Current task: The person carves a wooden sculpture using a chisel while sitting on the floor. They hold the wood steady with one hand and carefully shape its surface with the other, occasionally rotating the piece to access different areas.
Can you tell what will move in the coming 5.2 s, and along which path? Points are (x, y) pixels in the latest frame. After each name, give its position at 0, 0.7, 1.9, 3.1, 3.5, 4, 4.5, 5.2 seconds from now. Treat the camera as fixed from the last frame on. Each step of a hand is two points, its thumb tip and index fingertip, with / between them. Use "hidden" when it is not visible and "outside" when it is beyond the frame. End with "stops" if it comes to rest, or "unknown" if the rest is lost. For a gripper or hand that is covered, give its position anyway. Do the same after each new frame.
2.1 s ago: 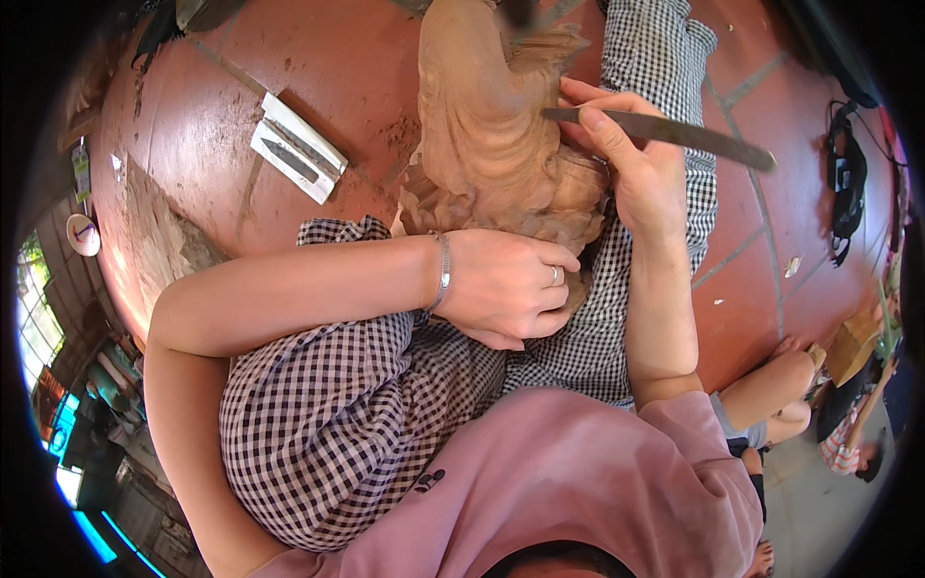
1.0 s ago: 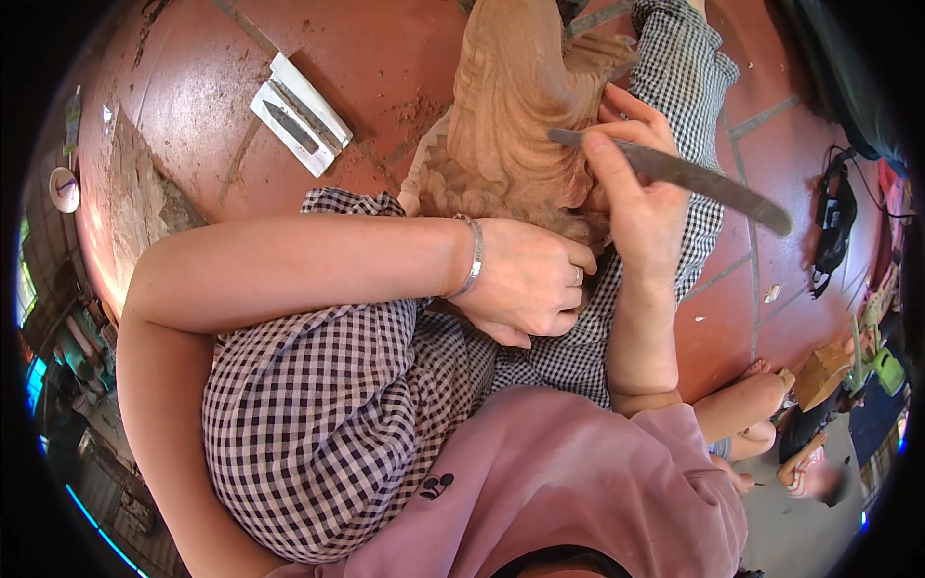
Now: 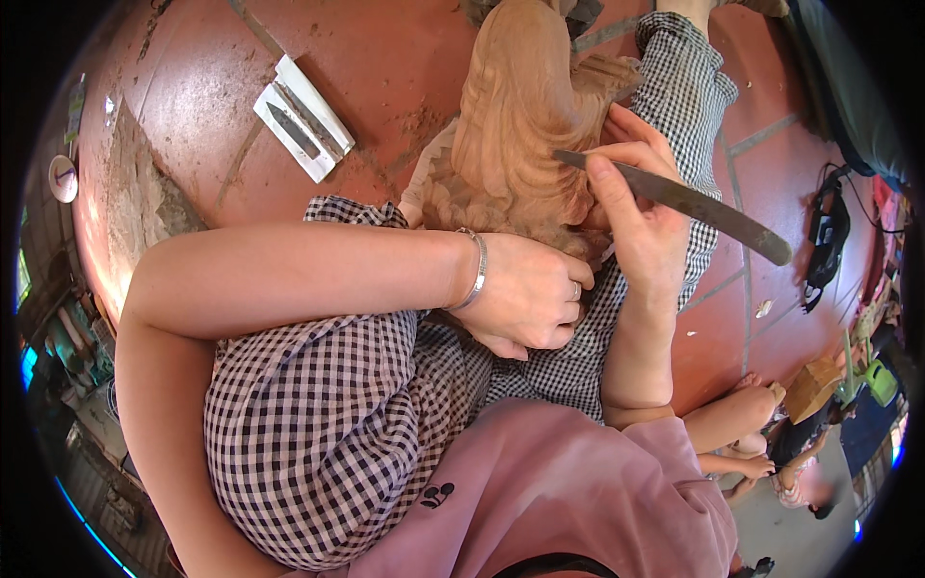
carved wooden Buddha statue: (520, 118) (536, 98) (534, 98) (533, 111) stops
long flat metal carving blade: (679, 197) (684, 187) (698, 191) (664, 230) (655, 236) (712, 208) (671, 228) (683, 219)
left hand: (515, 351)/(554, 320) (537, 343)/(559, 310) (543, 343)/(568, 304) (529, 347)/(553, 317) stops
right hand: (588, 164)/(595, 153) (587, 162)/(595, 148) (599, 159)/(606, 163) (571, 170)/(585, 162) (578, 169)/(584, 163) (637, 157)/(632, 161) (566, 184)/(577, 179) (570, 180)/(580, 176)

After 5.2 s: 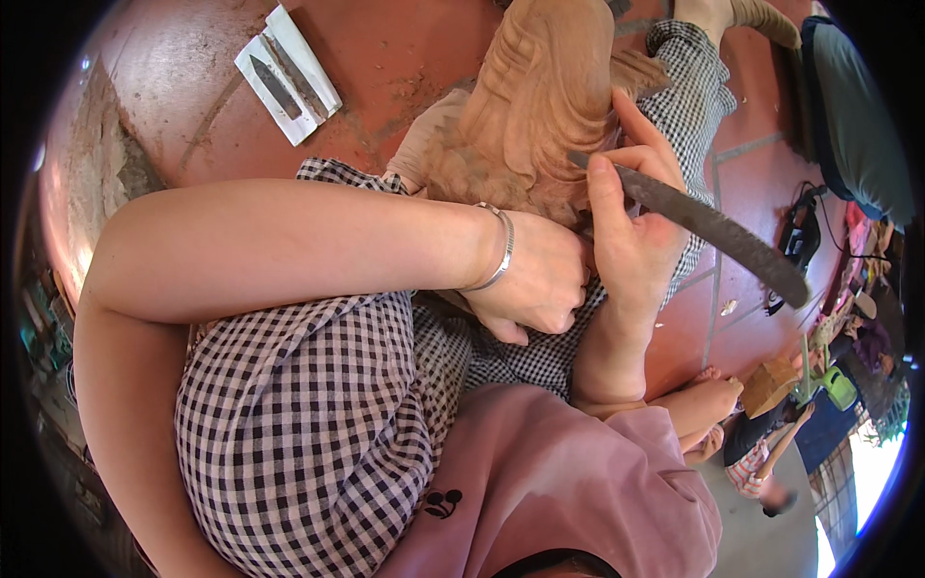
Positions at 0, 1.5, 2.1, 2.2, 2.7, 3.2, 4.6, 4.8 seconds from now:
carved wooden Buddha statue: (539, 90) (541, 102) (538, 112) (546, 114) (546, 114) (538, 104) (532, 100) (534, 97)
long flat metal carving blade: (694, 217) (711, 226) (695, 188) (700, 186) (708, 183) (697, 185) (674, 151) (673, 150)
left hand: (511, 331)/(537, 304) (508, 333)/(544, 303) (526, 317)/(583, 289) (521, 291)/(584, 255) (513, 94)/outside (465, 33)/(493, 73) (472, 12)/(468, 48) (473, 9)/(472, 50)
right hand: (586, 165)/(596, 162) (637, 170)/(640, 176) (655, 142)/(647, 143) (666, 143)/(655, 142) (675, 133)/(663, 134) (669, 134)/(653, 133) (620, 99)/(614, 107) (618, 100)/(613, 107)

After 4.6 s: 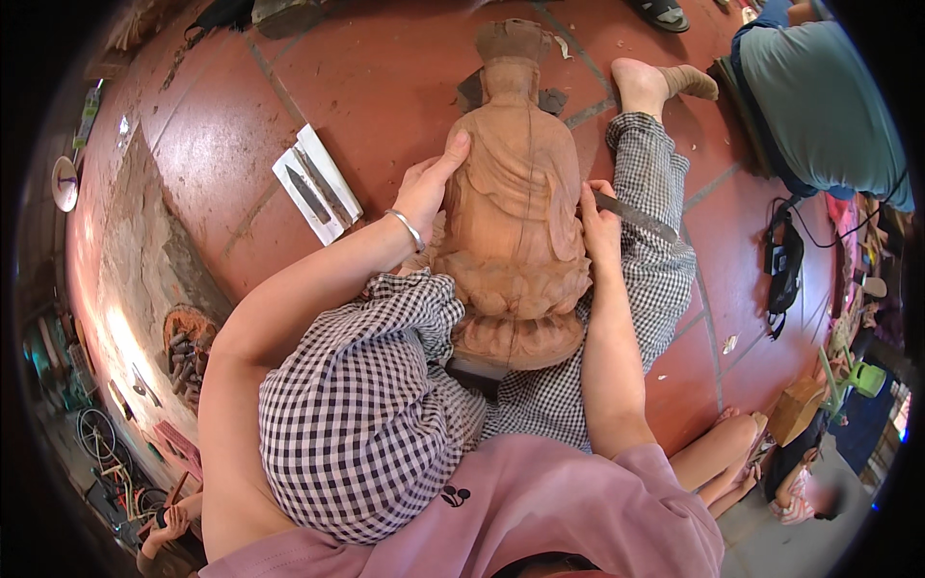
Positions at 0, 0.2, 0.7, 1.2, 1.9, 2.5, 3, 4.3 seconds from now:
long flat metal carving blade: (633, 215) (633, 215) (625, 213) (639, 214) (633, 214) (658, 236) (519, 175) (590, 240)
left hand: (457, 137)/(460, 162) (457, 135)/(463, 164) (454, 143)/(456, 176) (489, 134)/(464, 125) (513, 172)/(465, 102) (432, 111)/(444, 106) (493, 195)/(498, 183) (496, 253)/(507, 235)
right hand: (581, 184)/(579, 192) (580, 185)/(579, 192) (570, 189)/(571, 201) (590, 183)/(591, 184) (577, 188)/(578, 189) (611, 184)/(615, 185) (460, 245)/(484, 253) (529, 215)/(541, 201)

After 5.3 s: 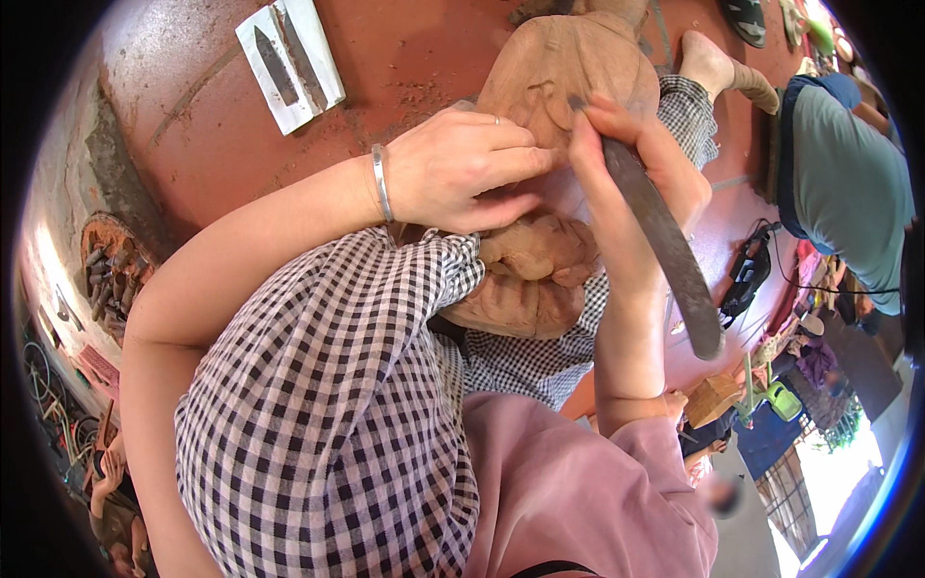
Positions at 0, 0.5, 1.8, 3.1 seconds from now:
long flat metal carving blade: (653, 220) (649, 231) (628, 223) (644, 234)
left hand: (521, 191)/(567, 155) (519, 200)/(557, 162) (512, 194)/(548, 160) (507, 190)/(579, 165)
right hand: (585, 124)/(597, 116) (593, 134)/(606, 133) (586, 134)/(603, 134) (593, 166)/(609, 154)

